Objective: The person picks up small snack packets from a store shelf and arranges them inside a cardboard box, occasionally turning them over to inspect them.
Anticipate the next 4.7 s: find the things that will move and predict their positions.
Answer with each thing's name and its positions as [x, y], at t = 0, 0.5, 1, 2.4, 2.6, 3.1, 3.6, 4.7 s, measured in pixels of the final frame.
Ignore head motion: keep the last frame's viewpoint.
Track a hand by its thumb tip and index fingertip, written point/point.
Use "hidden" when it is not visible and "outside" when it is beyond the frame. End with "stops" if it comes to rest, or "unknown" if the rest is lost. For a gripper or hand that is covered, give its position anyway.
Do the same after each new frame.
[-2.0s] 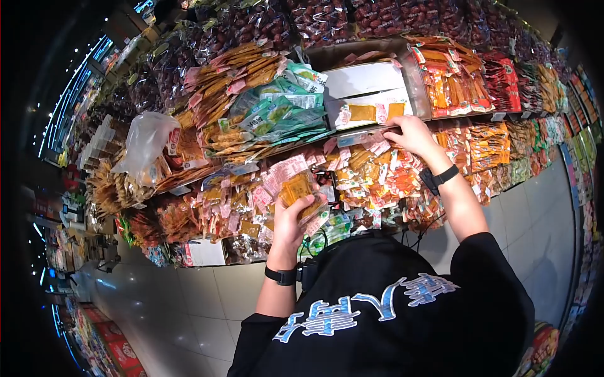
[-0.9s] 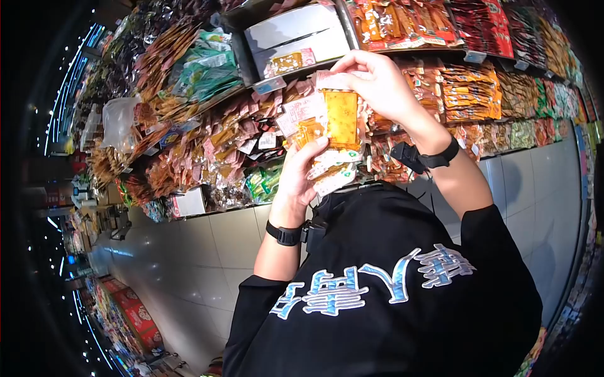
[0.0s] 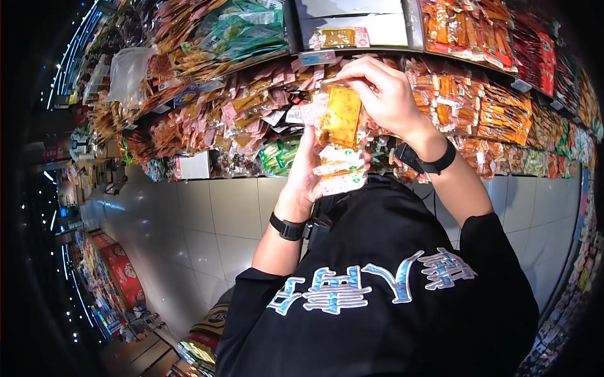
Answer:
stack of orange snack packets with pink tops: [323, 137] [269, 125] [241, 128] [264, 107] [266, 107] [269, 100] [251, 90] [302, 81]
orange snack packet: [342, 115] [274, 122] [245, 129] [267, 108] [269, 108] [272, 100] [254, 88] hidden
orange snack packet: [338, 38] [338, 38] [332, 38] [348, 33] [344, 18] [306, 44] [279, 77] [313, 80]
left hand: [299, 122]/[354, 125] [279, 128]/[291, 112] [244, 138]/[254, 117] [269, 113]/[272, 98] [272, 114]/[273, 99] [277, 105]/[277, 88] [256, 96]/[269, 81] [308, 103]/[287, 76]
right hand: [351, 79]/[344, 76] [269, 104]/[264, 96] [336, 44]/[341, 21] [356, 42]/[355, 33] [354, 30]/[352, 15] [330, 50]/[312, 41] [304, 82]/[284, 77] [299, 93]/[299, 73]

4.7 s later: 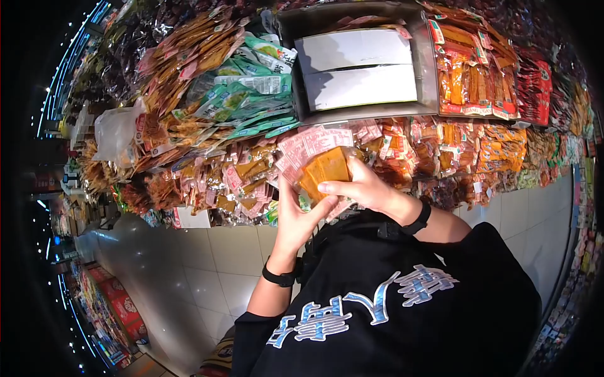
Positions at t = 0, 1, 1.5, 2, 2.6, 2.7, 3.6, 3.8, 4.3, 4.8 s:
stack of orange snack packets with pink tops: [323, 170] [298, 201] [301, 197] [297, 197] [302, 197] [301, 198] [300, 194] [297, 186] [328, 154] [343, 79]
left hand: [332, 197]/[305, 163] [272, 189]/[292, 176] [274, 186]/[293, 171] [275, 189]/[292, 173] [279, 190]/[296, 177] [276, 190]/[292, 176] [281, 188]/[295, 175] [282, 180]/[290, 169] [322, 154]/[312, 136] [334, 156]/[328, 137]
right hand: [322, 187]/[316, 158] [391, 96]/[392, 97] [384, 91]/[390, 94] [380, 86]/[397, 69] [382, 82]/[401, 64] [382, 82]/[400, 63] [385, 80]/[402, 68] [386, 80]/[397, 67] [331, 173]/[339, 128] [359, 95]/[353, 50]

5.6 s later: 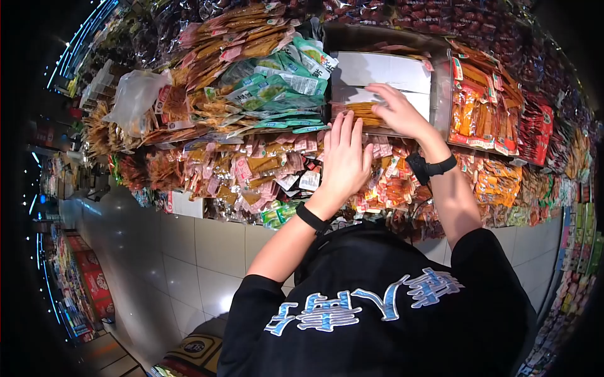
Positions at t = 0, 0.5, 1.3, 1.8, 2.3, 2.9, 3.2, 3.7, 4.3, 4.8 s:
stack of orange snack packets with pink tops: [363, 114] [371, 112] [375, 117] [378, 117] [372, 119] [355, 121] stops
few brown snack packets with pink labels: [396, 49] [396, 49] [396, 49] [396, 49] [402, 52] [393, 82] [349, 127] [330, 179] [311, 200] [311, 198]
left hand: [369, 146]/[358, 120] [373, 148]/[360, 119] [378, 126]/[364, 103] [378, 126]/[364, 99] [378, 126]/[363, 99] [383, 129]/[365, 101] [346, 138]/[355, 127] [326, 194]/[332, 175] [308, 213]/[316, 199] [307, 208]/[313, 192]
right hand: [375, 106]/[369, 89] [386, 92]/[381, 88] [389, 106]/[382, 105] [413, 77]/[416, 65] [418, 57]/[416, 55] [406, 97]/[398, 91] [377, 126]/[371, 129] [379, 53]/[374, 49] [386, 60]/[380, 57] [391, 43]/[387, 40]

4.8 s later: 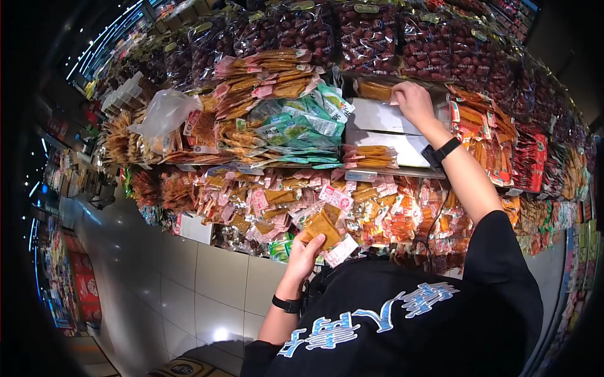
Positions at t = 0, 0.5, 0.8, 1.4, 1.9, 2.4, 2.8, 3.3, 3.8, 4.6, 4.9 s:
few brown snack packets with pink labels: [325, 227] [335, 208] [354, 218] [339, 206] [337, 206] [337, 208] [330, 205] [327, 211] [327, 213] [331, 213] [326, 207]
small bunch of orange snack packets: [376, 91] [379, 161] [383, 225] [371, 206] [371, 202] [372, 198] [366, 196] [384, 111] [357, 146] [365, 148] hidden
left hand: [322, 235]/[327, 222] [335, 215]/[339, 199] [335, 208]/[358, 201] [358, 224]/[355, 192] [354, 217]/[354, 192] [358, 223]/[355, 197] [345, 210]/[342, 193] [335, 216]/[336, 201] [336, 218]/[336, 204] [334, 214]/[340, 200] [330, 210]/[333, 192]
right hand: [398, 91]/[395, 89] [410, 148]/[405, 142] [382, 195]/[372, 188] [362, 172]/[364, 154] [369, 165]/[376, 174] [372, 156]/[366, 164] [364, 184]/[358, 167] [389, 115]/[388, 108] [354, 148]/[360, 146] [372, 145]/[370, 139] [368, 154]/[376, 160]

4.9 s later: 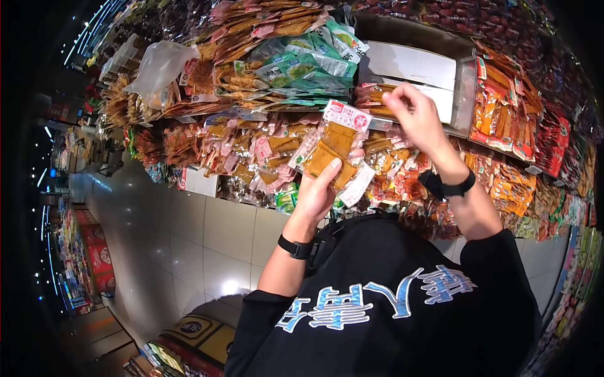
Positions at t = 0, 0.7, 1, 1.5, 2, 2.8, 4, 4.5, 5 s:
few brown snack packets with pink labels: [332, 156] [319, 135] [356, 130] [363, 137] [362, 141] [366, 146] [381, 74] [383, 72] [385, 83]
left hand: [337, 159]/[341, 139] [302, 148]/[327, 136] [346, 173]/[345, 123] [363, 167]/[334, 118] [354, 164]/[347, 142] [359, 170]/[352, 151] [356, 173]/[357, 162] stops
right hand: [383, 98]/[393, 106] [394, 140]/[407, 144] [381, 147]/[377, 134] [374, 154]/[376, 135] [379, 148]/[375, 133] [376, 148]/[369, 134] [407, 70]/[399, 72] [394, 69]/[394, 65] [407, 79]/[399, 80]

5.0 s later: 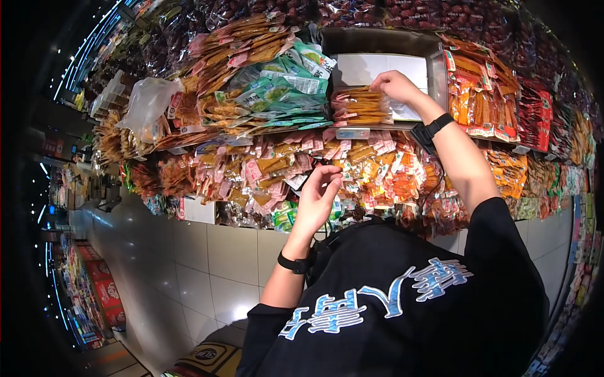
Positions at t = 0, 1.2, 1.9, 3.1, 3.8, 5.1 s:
stack of orange snack packets with pink tops: [361, 110] [374, 102] [372, 100] [363, 108] stops
handful of orange snack packets with pink tops: hidden hidden hidden [256, 26] [256, 26] [374, 25]
left hand: [339, 180]/[338, 170] [375, 111]/[361, 86] [373, 108]/[361, 84] [345, 222]/[341, 203] [265, 219]/[267, 205] [295, 224]/[297, 212]
right hand: [380, 85]/[373, 88] [392, 84]/[381, 87] [382, 90]/[379, 78] [391, 95]/[387, 85] [250, 43]/[246, 11] [367, 20]/[360, 22]

